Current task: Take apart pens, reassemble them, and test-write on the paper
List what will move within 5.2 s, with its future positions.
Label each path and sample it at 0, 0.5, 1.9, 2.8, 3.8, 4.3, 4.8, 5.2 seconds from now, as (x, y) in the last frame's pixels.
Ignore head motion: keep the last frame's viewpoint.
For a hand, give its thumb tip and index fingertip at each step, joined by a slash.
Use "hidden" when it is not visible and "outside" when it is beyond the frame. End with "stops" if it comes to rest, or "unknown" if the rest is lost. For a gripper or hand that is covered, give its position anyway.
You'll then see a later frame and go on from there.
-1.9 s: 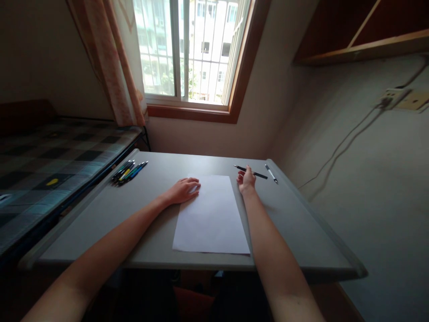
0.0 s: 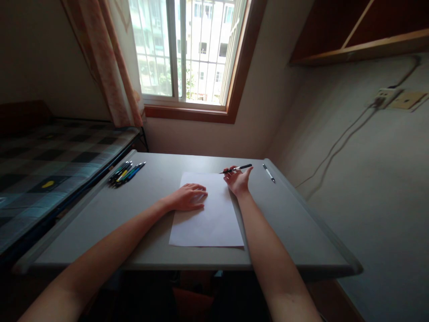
white paper sheet: (206, 208) (206, 208) (206, 208) (188, 194) stops
left hand: (203, 207)/(209, 196) (203, 207)/(210, 196) (203, 206)/(209, 196) (192, 190)/(191, 187) stops

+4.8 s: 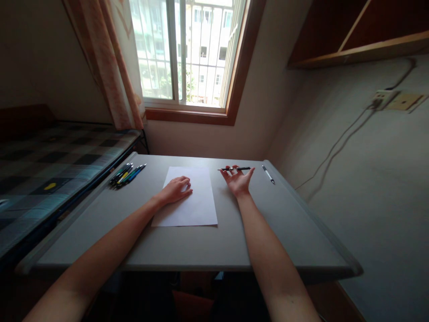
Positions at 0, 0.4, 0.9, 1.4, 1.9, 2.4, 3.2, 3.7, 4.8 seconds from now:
black pen: (234, 169) (233, 169) (233, 170) (233, 169) (233, 170) (248, 168) (267, 174) (266, 174) (270, 173)
right hand: (253, 168)/(238, 168) (252, 168)/(238, 169) (251, 168)/(239, 169) (254, 167)/(237, 168) (243, 163)/(238, 167) (250, 169)/(249, 168) (267, 175)/(269, 175) (266, 178)/(269, 177) (274, 178)/(274, 176)

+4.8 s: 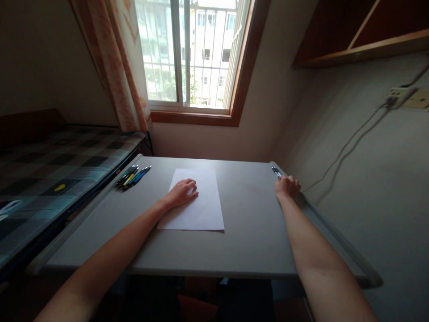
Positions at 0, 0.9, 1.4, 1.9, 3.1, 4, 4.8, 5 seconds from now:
white paper sheet: (193, 199) (193, 199) (183, 190) (170, 189) (172, 193) stops
left hand: (197, 193)/(197, 191) (196, 193)/(196, 190) (188, 189)/(186, 183) (181, 183)/(175, 182) (168, 176)/(162, 172) (161, 176)/(154, 176) (152, 177)/(150, 170) (154, 178)/(151, 172)
right hand: (282, 181)/(281, 179) (234, 167)/(232, 168) (208, 184)/(205, 185) (210, 187)/(208, 189) (209, 190)/(206, 191) (208, 190)/(205, 192) stops

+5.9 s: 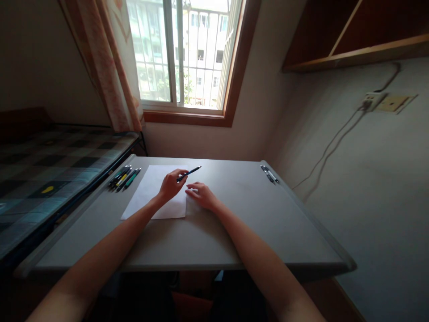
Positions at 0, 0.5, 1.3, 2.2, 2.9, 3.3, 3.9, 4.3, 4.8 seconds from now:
blue pen: (190, 173) (196, 180) (200, 174) (200, 172) (201, 174) stops
left hand: (187, 177)/(188, 173) (194, 184)/(197, 180) (186, 175)/(185, 171) (184, 173)/(185, 172) (185, 173)/(183, 176) (186, 173)/(184, 179) (186, 173)/(183, 183) (186, 173)/(183, 185) (186, 173)/(185, 181)
right hand: (185, 192)/(185, 188) (208, 172)/(207, 175) (212, 173)/(212, 173) (215, 172)/(216, 173) (215, 171)/(217, 175) (215, 171)/(216, 177) (215, 170)/(216, 183) (215, 169)/(217, 184) (213, 171)/(213, 180)

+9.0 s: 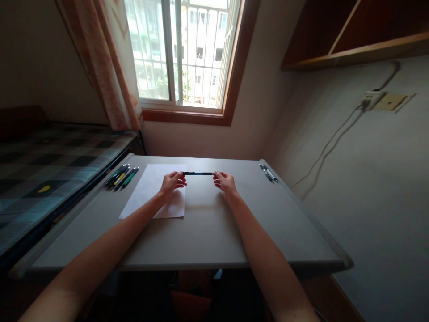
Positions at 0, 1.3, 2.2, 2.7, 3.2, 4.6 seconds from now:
left hand: (183, 172)/(184, 177) (182, 171)/(186, 178) (186, 173)/(189, 179) (187, 172)/(190, 172) (189, 175)/(189, 174) (191, 182)/(193, 180)
right hand: (214, 170)/(214, 175) (216, 169)/(214, 175) (214, 170)/(214, 180) (215, 171)/(215, 181) (214, 169)/(214, 179) (206, 177)/(207, 177)

